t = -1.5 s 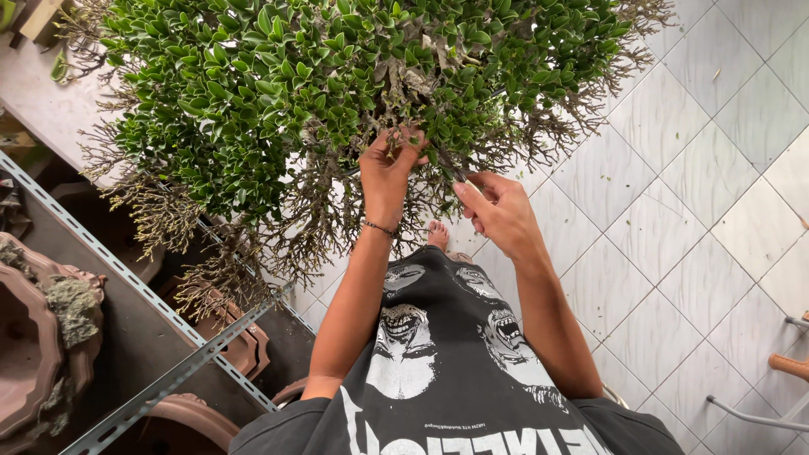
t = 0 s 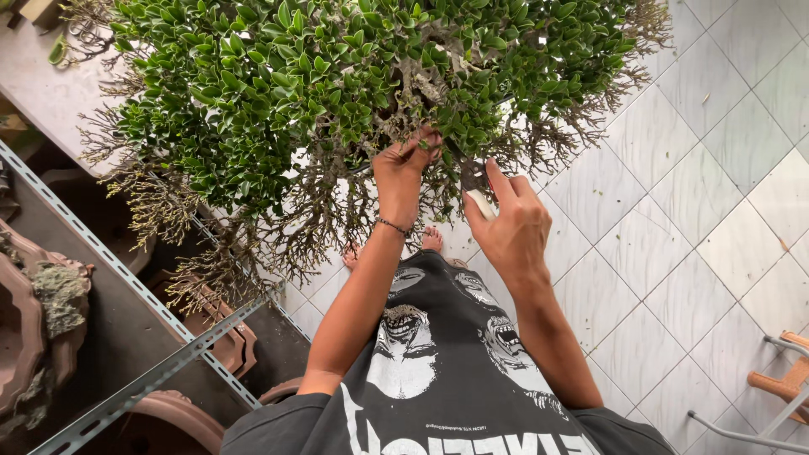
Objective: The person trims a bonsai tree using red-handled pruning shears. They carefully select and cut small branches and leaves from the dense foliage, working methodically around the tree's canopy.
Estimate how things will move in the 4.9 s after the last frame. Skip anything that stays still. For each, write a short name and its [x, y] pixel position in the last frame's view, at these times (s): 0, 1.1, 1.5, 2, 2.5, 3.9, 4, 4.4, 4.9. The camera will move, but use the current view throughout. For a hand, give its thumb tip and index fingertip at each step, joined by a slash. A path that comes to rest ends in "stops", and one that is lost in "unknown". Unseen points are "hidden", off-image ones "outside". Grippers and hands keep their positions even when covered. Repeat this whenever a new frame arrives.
red and white handled pruning shears: [475, 185] [472, 182] [473, 179] [495, 200] [488, 190] [487, 185] [485, 185] [493, 178] [489, 174]
right hand: [469, 198]/[488, 164] [461, 188]/[481, 160] [459, 186]/[480, 161] [483, 213]/[503, 183] [479, 203]/[502, 170] [478, 201]/[488, 178] [478, 200]/[483, 180] [496, 192]/[491, 174] [489, 187]/[483, 171]

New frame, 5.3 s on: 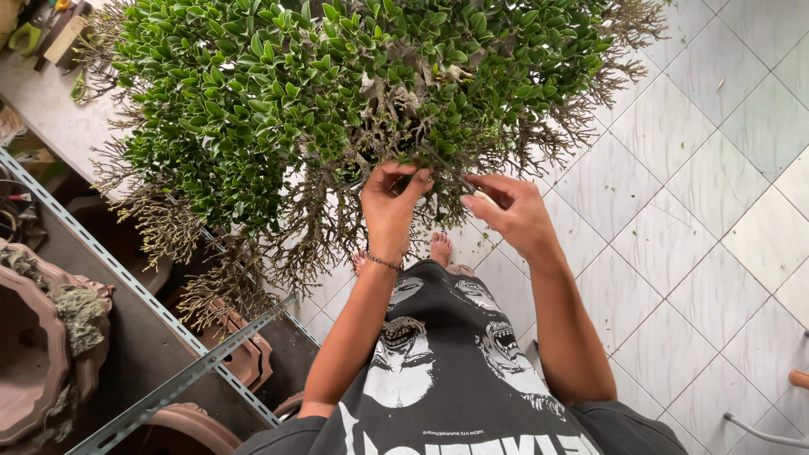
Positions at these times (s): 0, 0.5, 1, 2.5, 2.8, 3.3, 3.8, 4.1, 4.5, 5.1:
red and white handled pruning shears: [473, 190] [471, 209] [463, 201] [468, 196] [469, 194] [467, 202] [462, 204] [466, 205] [462, 209] [457, 208]
left hand: [425, 171]/[412, 169] [420, 159]/[414, 150] [419, 162]/[418, 156] [416, 162]/[414, 159] [417, 166]/[412, 163] [412, 169]/[407, 160] [414, 170]/[410, 160] [416, 170]/[412, 163] [415, 164]/[415, 162] [408, 166]/[402, 162]
right hand: [466, 199]/[466, 180] [463, 218]/[477, 187] [453, 206]/[470, 179] [463, 210]/[461, 190] [465, 209]/[466, 186] [465, 214]/[472, 179] [451, 211]/[460, 182] [454, 213]/[468, 184] [453, 216]/[466, 186] [453, 219]/[456, 198]

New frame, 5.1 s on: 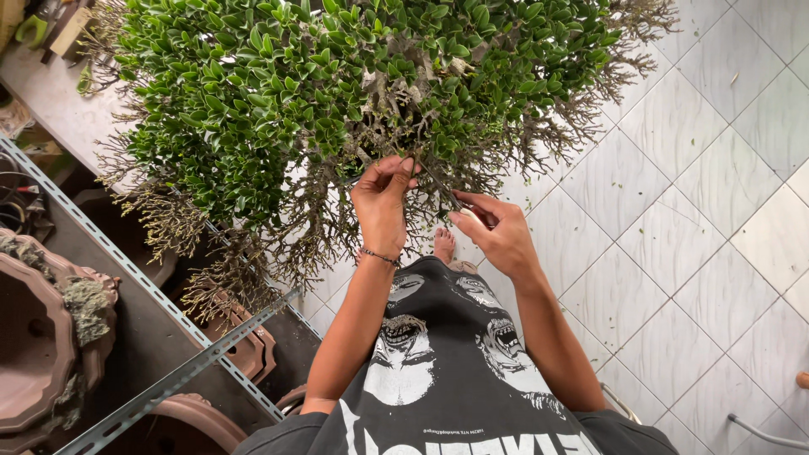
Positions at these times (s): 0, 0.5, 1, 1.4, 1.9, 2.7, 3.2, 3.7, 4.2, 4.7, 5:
red and white handled pruning shears: [458, 205] [459, 196] [519, 203] [497, 201] [492, 195] [492, 205] [494, 193] [491, 194] [491, 196] [484, 206] [514, 190]
left hand: [409, 162]/[404, 158] [407, 163]/[404, 159] [460, 168]/[435, 141] [437, 154]/[439, 142] [444, 160]/[435, 149] [436, 163]/[434, 154] [433, 158]/[432, 149] [432, 156]/[431, 148] [432, 155]/[432, 148] [430, 164]/[433, 154] [437, 163]/[437, 151]
right hand: [454, 217]/[457, 195] [453, 210]/[451, 191] [505, 215]/[520, 186] [487, 214]/[507, 182] [486, 212]/[501, 176] [483, 221]/[492, 192] [488, 210]/[496, 182] [494, 212]/[493, 190] [488, 208]/[487, 186] [480, 218]/[479, 199] [504, 203]/[512, 180]

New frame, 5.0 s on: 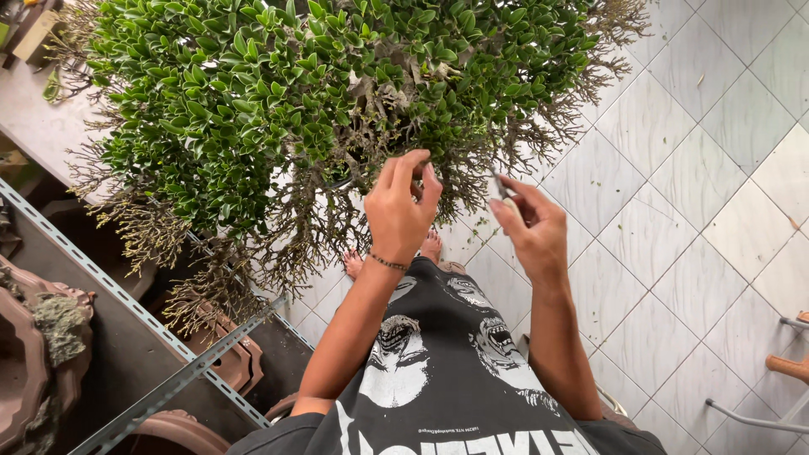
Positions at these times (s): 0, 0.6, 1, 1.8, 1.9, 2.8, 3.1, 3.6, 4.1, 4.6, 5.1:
red and white handled pruning shears: [503, 191] [513, 234] [521, 200] [485, 191] [490, 188] [478, 180] [473, 176] [481, 183] [484, 182] [482, 186] [472, 182]
left hand: [427, 166]/[427, 153] [312, 245]/[302, 232] [397, 202]/[394, 187] [433, 164]/[420, 156] [428, 164]/[421, 158] [421, 164]/[425, 160] [422, 164]/[424, 161] [420, 165]/[421, 162] stops
right hand: [494, 203]/[501, 181] [491, 245]/[494, 247] [508, 211]/[521, 188] [475, 211]/[495, 177] [482, 210]/[502, 173] [470, 197]/[487, 165] [465, 192]/[483, 166] [479, 195]/[477, 182] [490, 181]/[492, 209] [492, 179]/[483, 208] [485, 173]/[468, 198]

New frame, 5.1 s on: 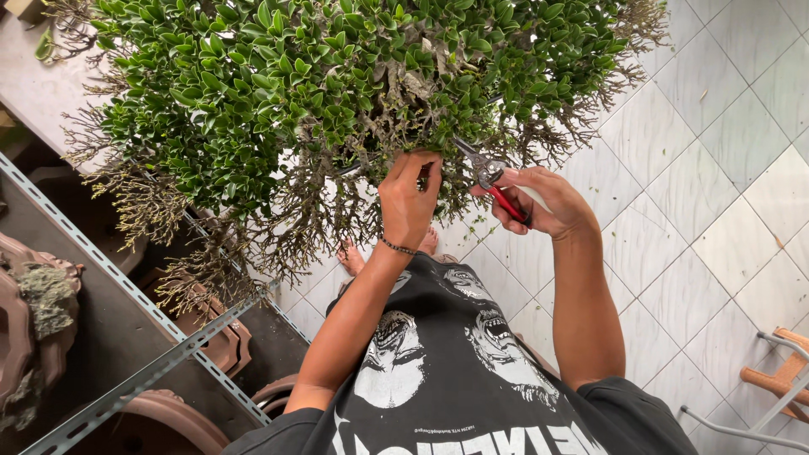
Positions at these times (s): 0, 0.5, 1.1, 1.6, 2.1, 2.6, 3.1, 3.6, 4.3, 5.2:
left hand: [436, 158]/[438, 156] [436, 158]/[439, 156] [436, 157]/[439, 157] [438, 159]/[441, 157] [443, 159]/[445, 159] [442, 160]/[445, 157] [442, 161]/[454, 136] [445, 164]/[460, 140] [438, 162]/[450, 140] [438, 163]/[451, 138]
right hand: [506, 170]/[486, 194] [505, 171]/[483, 194] [497, 184]/[497, 204] [493, 190]/[491, 192] [475, 191]/[481, 188] [471, 195]/[492, 184] [476, 196]/[498, 165] [486, 204]/[510, 166] [490, 200]/[505, 158] [498, 193]/[508, 153]

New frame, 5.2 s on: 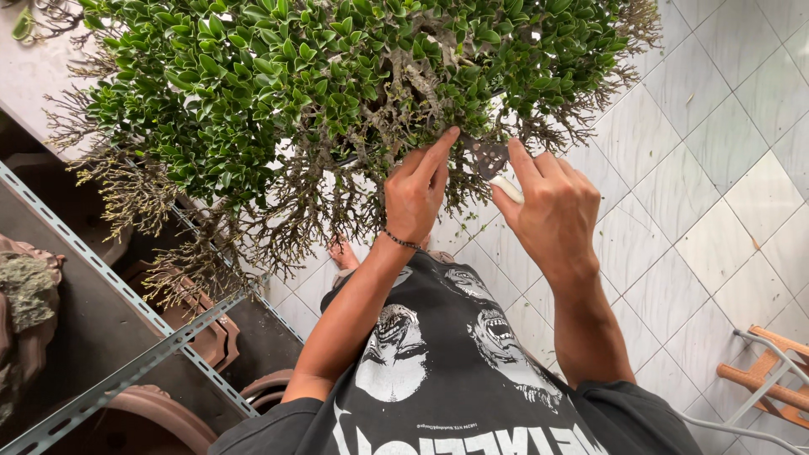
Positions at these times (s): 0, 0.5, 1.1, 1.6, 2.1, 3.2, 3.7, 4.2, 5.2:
red and white handled pruning shears: [494, 161] [491, 153] [494, 161] [496, 171] [498, 166] [505, 152] [489, 141] [484, 143] [492, 149]
right hand: [500, 186]/[513, 145] [501, 176]/[508, 128] [501, 188]/[515, 144] [486, 184]/[499, 159] [490, 185]/[518, 149] [520, 176]/[524, 125] [525, 154]/[501, 119] [518, 153]/[497, 120] [488, 175]/[515, 135]

